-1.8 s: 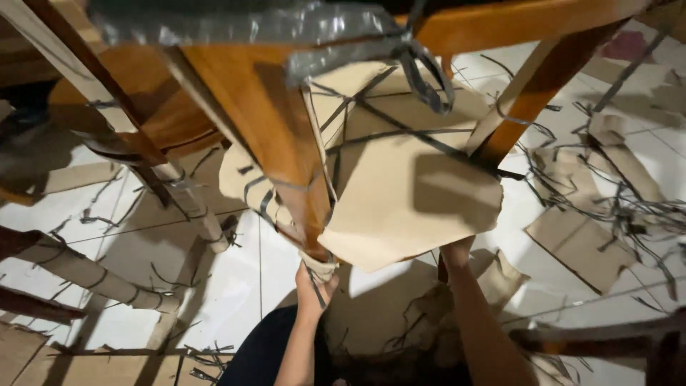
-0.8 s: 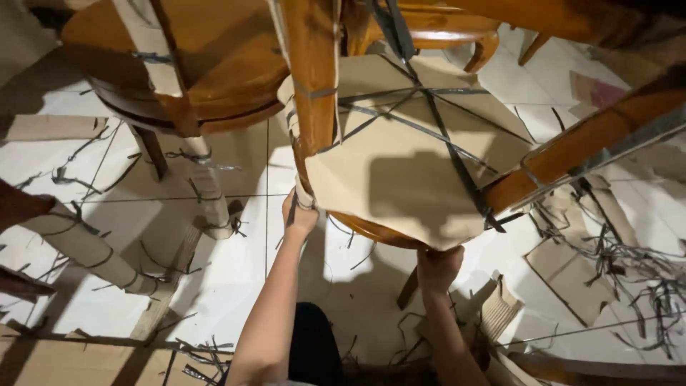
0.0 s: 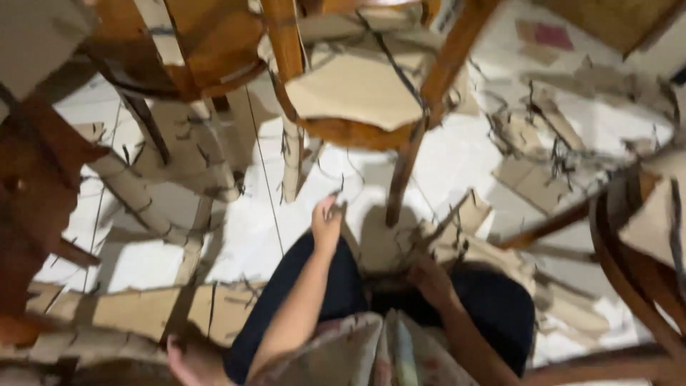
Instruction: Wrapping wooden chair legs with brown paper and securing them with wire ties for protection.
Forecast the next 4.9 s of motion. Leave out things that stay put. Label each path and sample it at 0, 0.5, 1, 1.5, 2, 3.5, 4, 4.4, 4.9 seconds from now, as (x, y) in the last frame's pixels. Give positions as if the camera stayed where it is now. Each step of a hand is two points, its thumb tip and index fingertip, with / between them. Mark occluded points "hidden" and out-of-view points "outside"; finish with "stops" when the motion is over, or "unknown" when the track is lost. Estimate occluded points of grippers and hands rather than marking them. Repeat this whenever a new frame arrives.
corrugated brown paper strip: (459, 223) (459, 223) (459, 223) (459, 223) (459, 223) (400, 252) (394, 225) (372, 219) (386, 225)
small thin dark blade: (333, 202) (342, 202) (359, 204) (367, 232) (372, 247) hidden hidden hidden hidden
left hand: (339, 213)/(333, 198) (351, 218)/(356, 202) (365, 216)/(376, 203) (355, 224)/(360, 213) (365, 260)/(369, 260) (404, 226)/(396, 231) (392, 230)/(389, 224) (374, 233)/(363, 233) (390, 222)/(373, 196)
right hand: (424, 262)/(425, 267) (459, 252)/(450, 247) (429, 228)/(426, 231) (431, 259)/(428, 257) (405, 273)/(401, 273) (366, 293)/(369, 298) (363, 281)/(366, 285) (385, 234)/(393, 206) (395, 221)/(396, 211)

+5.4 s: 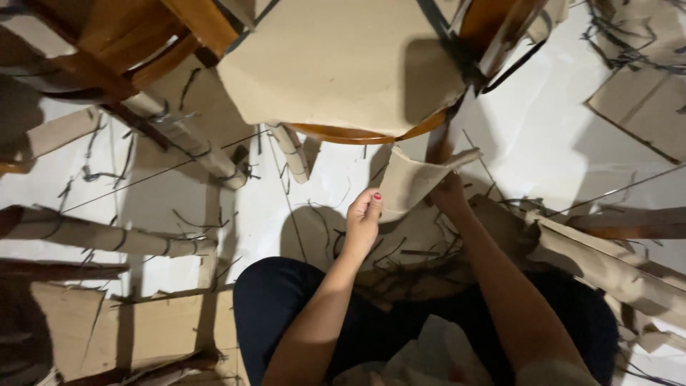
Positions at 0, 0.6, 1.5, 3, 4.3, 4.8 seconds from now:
wooden chair with cardboard-covered seat: (348, 54) (333, 70) (339, 106) stops
black tie strip: hidden hidden hidden hidden (466, 175) (435, 213)
left hand: (375, 196)/(385, 195) (371, 200)/(380, 201) (387, 207)/(390, 201) (404, 211)/(377, 200) (400, 215)/(406, 214) (413, 223)/(410, 223)
right hand: (436, 164)/(444, 144) (396, 202)/(403, 177) (434, 205)/(441, 202) (408, 249)/(406, 250) (475, 196)/(476, 186) (465, 193)/(469, 188)

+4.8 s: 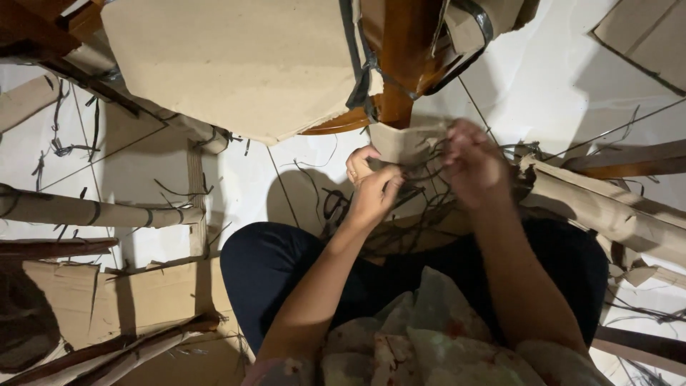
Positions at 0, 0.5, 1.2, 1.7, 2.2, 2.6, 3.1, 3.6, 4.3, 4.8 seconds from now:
black tie strip: (423, 163) (412, 184) (419, 158) (431, 156) (435, 155) (420, 169) (412, 171) (418, 160) (413, 159) (401, 160)
left hand: (401, 176)/(398, 176) (395, 167)/(401, 172) (377, 157)/(381, 162) (399, 173)/(388, 165) (414, 188)/(416, 172) (408, 177)/(407, 175) (401, 171)/(404, 175) (397, 168)/(400, 164) stops
right hand: (455, 139)/(459, 134) (417, 192)/(419, 173) (448, 155)/(443, 153) (480, 134)/(470, 132) (454, 143)/(448, 148) (488, 127)/(541, 112) (418, 172)/(412, 170) (501, 127)/(474, 129) (466, 138)/(460, 136) (411, 151)/(435, 113)

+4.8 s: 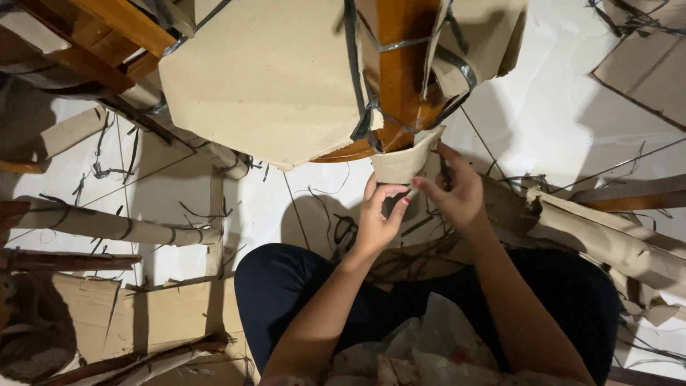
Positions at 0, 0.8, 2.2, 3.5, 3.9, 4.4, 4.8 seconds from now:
black tie strip: (407, 189) hidden (412, 178) (409, 175) (395, 173) (397, 176) (401, 178)
left hand: (404, 200)/(404, 194) (372, 155)/(376, 151) (408, 175)/(411, 179) (403, 175)/(406, 176) (391, 168)/(391, 163) (394, 192)/(393, 180) (403, 185)/(407, 176)
right hand: (416, 180)/(438, 146) (389, 180)/(394, 151) (423, 182)/(419, 180) (412, 173)/(403, 178) (416, 176)/(403, 178) stops

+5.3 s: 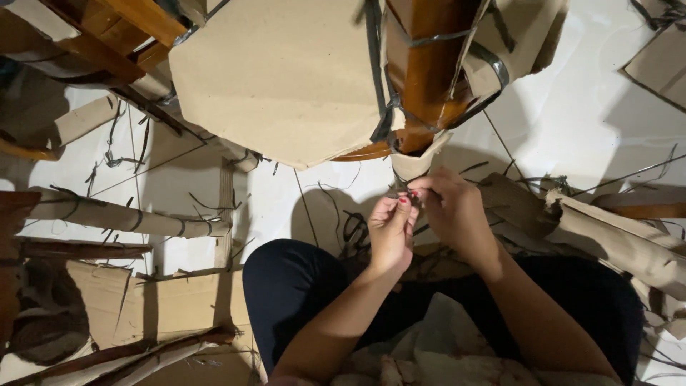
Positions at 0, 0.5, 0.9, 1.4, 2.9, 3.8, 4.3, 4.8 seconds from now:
black tie strip: (407, 191) (405, 187) (402, 183) (409, 175) (406, 184) (409, 183) (407, 178) (411, 177)
left hand: (403, 199)/(405, 199) (393, 183)/(397, 187) (391, 184)/(391, 191) (386, 181)/(384, 182) (404, 182)/(412, 189) (408, 190)/(398, 175) (404, 189)/(388, 174) (408, 187)/(389, 179)
right hand: (420, 188)/(412, 187) (408, 198)/(412, 200) (411, 199)/(411, 205) (423, 178)/(424, 180) (407, 195)/(400, 197) (421, 183)/(415, 176) (415, 182)/(406, 177) (417, 174)/(409, 179)

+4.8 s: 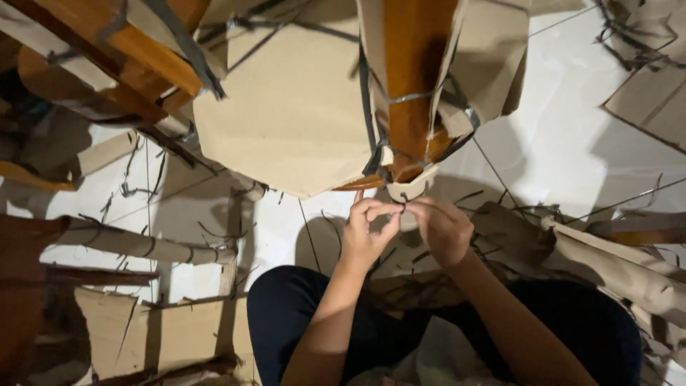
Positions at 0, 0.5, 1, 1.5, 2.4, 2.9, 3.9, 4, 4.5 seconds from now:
left hand: (401, 212)/(383, 205) (395, 208)/(378, 222) (399, 207)/(367, 190) (398, 210)/(375, 195) (391, 203)/(379, 210) (417, 253)/(415, 245) (436, 255)/(435, 242) (433, 263)/(431, 253) (437, 269)/(438, 264)
right hand: (409, 200)/(402, 205) (411, 202)/(402, 203) (407, 205)/(408, 208) (404, 207)/(406, 206) (421, 197)/(436, 200) (457, 246)/(449, 240) (477, 234)/(482, 237) (494, 231)/(505, 237) (504, 234)/(510, 241)

